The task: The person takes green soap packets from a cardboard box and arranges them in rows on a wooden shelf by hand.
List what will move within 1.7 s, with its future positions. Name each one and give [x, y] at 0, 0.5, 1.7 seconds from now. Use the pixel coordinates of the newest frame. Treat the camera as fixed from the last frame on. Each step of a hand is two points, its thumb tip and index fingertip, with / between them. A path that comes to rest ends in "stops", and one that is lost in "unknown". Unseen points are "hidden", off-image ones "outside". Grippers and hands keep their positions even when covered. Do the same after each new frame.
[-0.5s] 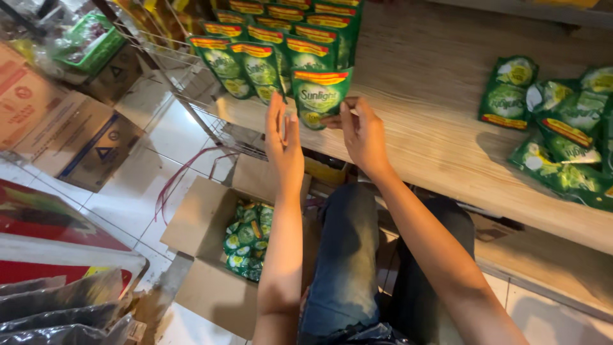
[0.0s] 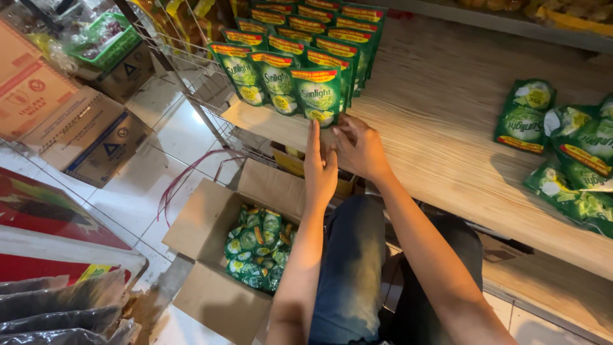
left hand: [331, 147]/[314, 118] [334, 147]/[315, 116] [452, 137]/[447, 124]
right hand: [336, 133]/[342, 114] [338, 129]/[342, 111] [496, 161]/[514, 138]

